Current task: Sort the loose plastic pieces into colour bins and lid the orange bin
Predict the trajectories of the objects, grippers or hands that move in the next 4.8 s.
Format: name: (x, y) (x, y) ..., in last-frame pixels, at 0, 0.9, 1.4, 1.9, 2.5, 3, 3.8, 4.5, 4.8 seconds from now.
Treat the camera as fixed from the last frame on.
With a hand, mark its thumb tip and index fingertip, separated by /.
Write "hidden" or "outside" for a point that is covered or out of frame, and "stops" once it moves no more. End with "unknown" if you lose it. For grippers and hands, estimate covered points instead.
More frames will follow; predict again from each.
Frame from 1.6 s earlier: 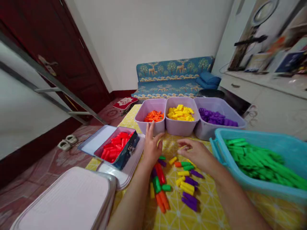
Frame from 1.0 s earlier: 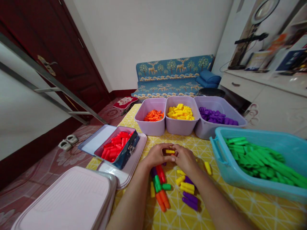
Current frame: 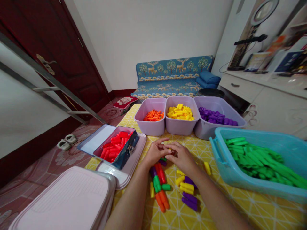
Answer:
orange plastic piece: (171, 154) (172, 166) (172, 166) (172, 166) (168, 151) (169, 153) (169, 156) (171, 153) (170, 150)
yellow plastic piece: (169, 153) (177, 160) hidden hidden hidden hidden hidden hidden hidden
green plastic piece: (177, 161) (180, 166) (180, 166) (180, 166) (174, 152) (174, 150) hidden hidden hidden
left hand: (173, 152)/(170, 140) (158, 138)/(157, 121) (159, 138)/(161, 126) (174, 159)/(173, 157) (172, 157)/(173, 155) (175, 159)/(172, 158) (167, 139)/(165, 119) (168, 157)/(169, 154) (168, 150)/(169, 149)
right hand: (168, 155)/(162, 147) (178, 155)/(176, 155) (176, 150)/(176, 146) (180, 173)/(178, 165) (173, 155)/(173, 155) (176, 151)/(174, 151) (228, 123)/(221, 121) (172, 156)/(168, 155) (172, 151)/(170, 150)

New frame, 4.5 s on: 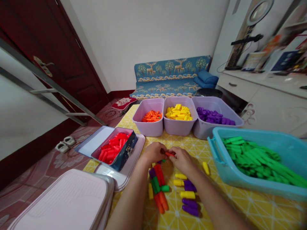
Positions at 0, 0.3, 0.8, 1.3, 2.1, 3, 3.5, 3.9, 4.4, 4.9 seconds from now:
orange plastic piece: (170, 153) (169, 150) (170, 147) (163, 128) hidden hidden hidden hidden hidden hidden
green plastic piece: (161, 159) (161, 159) (161, 159) (161, 159) (161, 158) (173, 141) (187, 131) hidden hidden hidden
green plastic piece: (180, 167) (180, 167) (180, 167) (180, 167) (180, 167) (180, 167) (180, 167) (180, 167) (178, 165) (175, 153)
left hand: (166, 157)/(168, 154) (166, 151)/(167, 150) (163, 138)/(164, 139) (162, 131)/(162, 131) (160, 161)/(162, 153) (172, 144)/(171, 141) (161, 137)/(163, 123) (162, 143)/(164, 130) (162, 144)/(164, 131) (159, 154)/(160, 147)
right hand: (171, 156)/(167, 155) (171, 152)/(169, 151) (172, 150)/(170, 147) (177, 143)/(175, 125) (182, 139)/(178, 130) (172, 142)/(172, 138) (187, 131)/(188, 128) (228, 128)/(220, 124) (183, 165)/(176, 165) (176, 155)/(174, 152)

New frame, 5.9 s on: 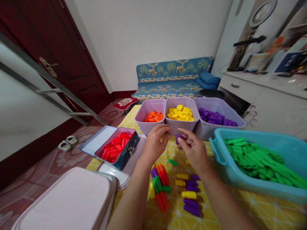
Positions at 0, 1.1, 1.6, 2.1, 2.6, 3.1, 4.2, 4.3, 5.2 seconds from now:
green plastic piece: (173, 162) (173, 162) (175, 145) (179, 135) (178, 136) hidden hidden hidden hidden
red plastic piece: (162, 175) (162, 175) (162, 175) (162, 175) (162, 175) (162, 175) (162, 175) (162, 175) (169, 156)
green plastic piece: (166, 189) (166, 189) (166, 189) (166, 189) (166, 189) (166, 189) (166, 189) (166, 189) (166, 165)
orange plastic piece: (164, 200) (164, 200) (164, 200) (164, 200) (164, 200) (164, 200) (165, 201) (165, 201) (166, 171)
purple plastic piece: (191, 207) (191, 207) (191, 207) (191, 207) (191, 207) (191, 207) (191, 207) (194, 214) (177, 177)
yellow plastic piece: (189, 195) (189, 195) (189, 195) (189, 195) (189, 195) (189, 195) (189, 195) (189, 195) (183, 174)
purple plastic piece: (192, 186) (192, 186) (192, 186) (192, 186) (192, 186) (192, 186) (192, 186) (192, 186) (186, 171)
yellow plastic piece: (180, 183) (180, 183) (180, 183) (180, 183) (180, 183) (180, 183) (180, 183) (180, 183) (177, 166)
left hand: (168, 137)/(172, 130) (170, 171)/(172, 161) (173, 149)/(175, 147) (165, 141)/(163, 122) (165, 141)/(163, 122) (165, 142)/(163, 121) (169, 198)/(159, 159) outside/(160, 173) (172, 143)/(174, 139)
right hand: (178, 138)/(177, 130) (188, 170)/(184, 164) (175, 146)/(173, 145) (182, 136)/(181, 134) (181, 136)/(182, 135) (243, 128)/(226, 124) (191, 187)/(196, 160) (197, 213)/(200, 174) (177, 149)/(171, 145)

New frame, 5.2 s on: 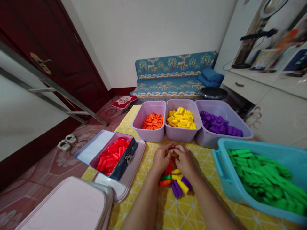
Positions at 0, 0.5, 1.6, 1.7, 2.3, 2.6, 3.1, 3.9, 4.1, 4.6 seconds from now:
yellow plastic piece: (182, 190) (182, 190) (182, 190) (182, 190) (174, 155) (179, 142) hidden hidden hidden hidden
green plastic piece: (166, 178) (161, 182) stops
orange plastic piece: (165, 183) (167, 193) stops
left hand: (172, 151)/(174, 146) (174, 151)/(176, 149) (165, 139)/(164, 125) (165, 139)/(164, 125) (164, 142)/(164, 125) stops
right hand: (177, 156)/(170, 152) (175, 162)/(171, 160) (179, 147)/(177, 147) (179, 156)/(177, 154) (173, 153)/(172, 152) (180, 140)/(181, 138) (180, 142)/(177, 137) (171, 158)/(167, 154) (175, 146)/(173, 139) (190, 136)/(200, 119)

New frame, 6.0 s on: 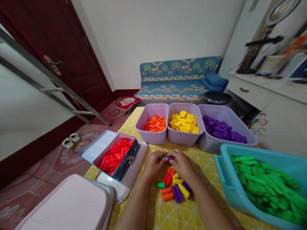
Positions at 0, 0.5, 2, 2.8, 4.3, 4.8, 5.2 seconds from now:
purple plastic piece: (185, 173) (185, 173) (179, 162) hidden hidden hidden hidden
green plastic piece: (161, 158) (164, 158) (164, 167) hidden (231, 139) (270, 145) (300, 157)
purple plastic piece: (170, 158) (176, 150) hidden hidden hidden hidden hidden
left hand: (168, 158)/(169, 154) (165, 152)/(169, 154) (162, 149)/(162, 132) (160, 148)/(163, 139) (158, 149)/(161, 145) (161, 151)/(165, 148) (173, 160)/(175, 154)
right hand: (171, 160)/(167, 157) (177, 151)/(174, 148) (180, 164)/(174, 160) (165, 176)/(165, 165) (238, 141)/(235, 142) outside/(290, 150) (285, 151)/(292, 147)

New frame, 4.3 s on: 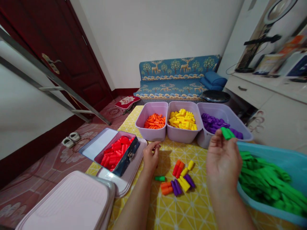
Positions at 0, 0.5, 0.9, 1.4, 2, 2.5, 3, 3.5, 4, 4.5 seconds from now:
red plastic piece: (177, 168) (177, 168) (177, 168) (175, 163) (163, 146) (172, 147) (176, 151) (164, 139) hidden hidden
green plastic piece: (227, 134) (264, 140) (291, 150) hidden hidden hidden hidden hidden hidden hidden
orange plastic piece: (181, 170) (181, 170) (181, 170) (182, 163) (181, 149) (182, 167) stops
left hand: (158, 146)/(161, 143) (161, 148)/(165, 145) (172, 156)/(174, 151) (178, 172)/(183, 160) (168, 148)/(167, 143) (173, 149)/(172, 146) (168, 148)/(164, 133) (164, 141)/(164, 140) (159, 129)/(153, 118) (166, 205)/(168, 165)
right hand: (234, 137)/(231, 138) (305, 167)/(282, 144) (278, 145)/(283, 141) (228, 133)/(225, 132) (181, 152)/(178, 148) (172, 149)/(171, 146) (178, 150)/(176, 148) (172, 147)/(172, 136) (173, 148)/(172, 133) (190, 167)/(183, 159)

